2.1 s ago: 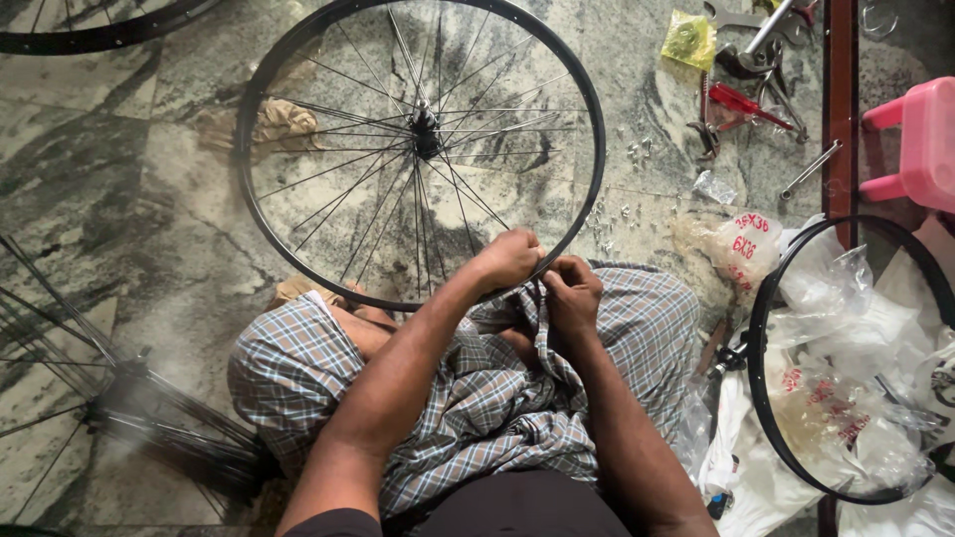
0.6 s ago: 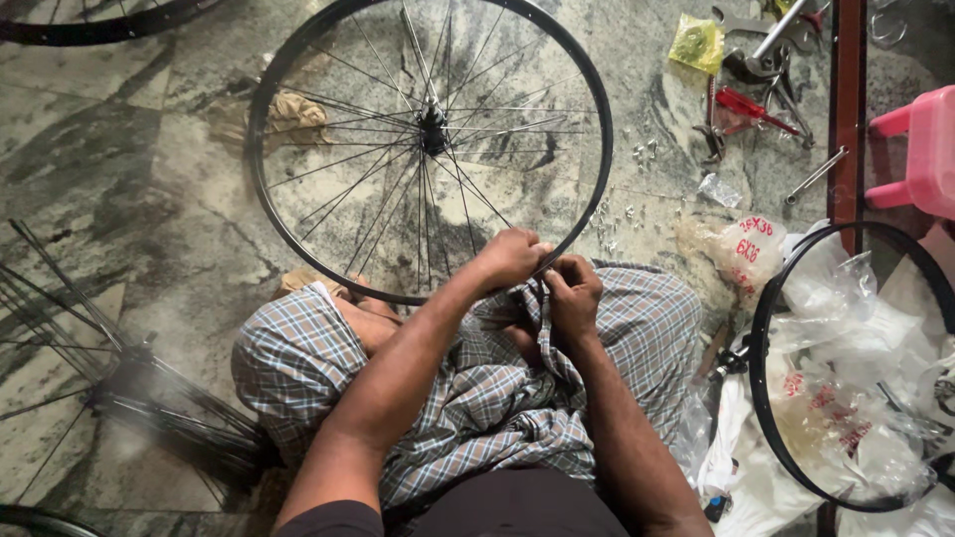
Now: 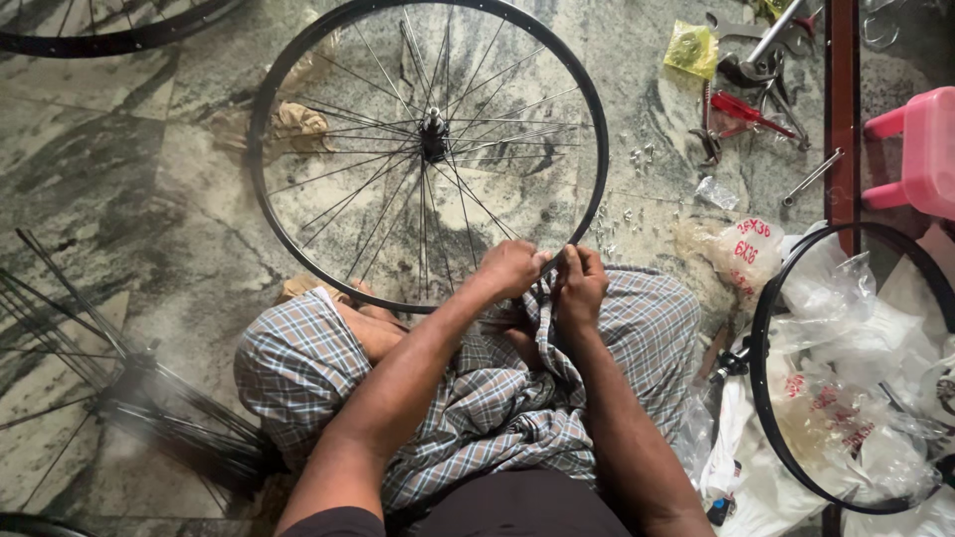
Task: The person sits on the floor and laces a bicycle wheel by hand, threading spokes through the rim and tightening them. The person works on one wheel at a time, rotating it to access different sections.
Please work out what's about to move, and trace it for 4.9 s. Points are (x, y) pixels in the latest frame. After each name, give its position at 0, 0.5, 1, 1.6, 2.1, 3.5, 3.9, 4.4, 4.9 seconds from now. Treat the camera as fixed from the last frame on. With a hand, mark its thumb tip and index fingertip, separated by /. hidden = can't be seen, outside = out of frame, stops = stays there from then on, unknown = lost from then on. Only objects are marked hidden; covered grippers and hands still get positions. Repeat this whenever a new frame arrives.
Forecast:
black spoked bicycle wheel: (433, 140) (440, 144) (448, 145) (439, 150) (424, 131) (415, 130) (431, 133) (425, 132) (414, 131)
left hand: (542, 255)/(527, 272) (540, 274)/(529, 280) (511, 285)/(494, 281) (477, 136)/(455, 135) (470, 124)/(461, 110) (502, 272)/(496, 275) (523, 256)/(515, 260) (529, 245)/(522, 250) (521, 226)/(517, 229)
right hand: (573, 246)/(566, 252) (590, 242)/(581, 251) (612, 233)/(597, 228) (578, 232)/(584, 222) (561, 229)/(559, 220) (600, 211)/(607, 199) (590, 221)/(608, 197) (602, 225)/(602, 228) (649, 205)/(651, 199)

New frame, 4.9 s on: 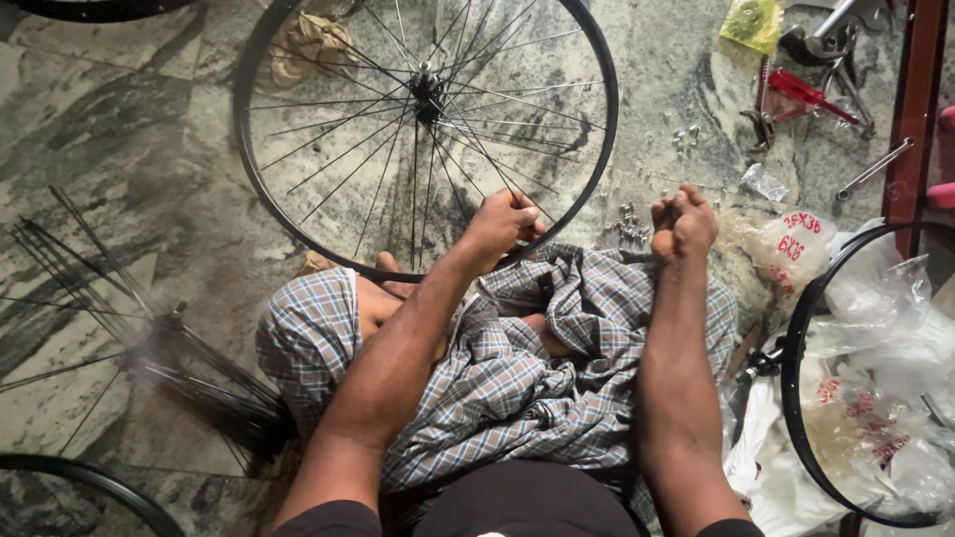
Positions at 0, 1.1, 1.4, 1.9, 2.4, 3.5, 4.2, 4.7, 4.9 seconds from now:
left hand: (536, 208)/(531, 211) (539, 212)/(530, 215) (539, 212)/(528, 214) (542, 213)/(529, 218) (544, 222)/(532, 229) (540, 218)/(524, 238) (542, 219)/(523, 240) (527, 195)/(521, 210) (526, 211)/(523, 219)
right hand: (682, 192)/(685, 186) (559, 245)/(561, 241) (545, 249)/(547, 247) (548, 246)/(561, 238) stops

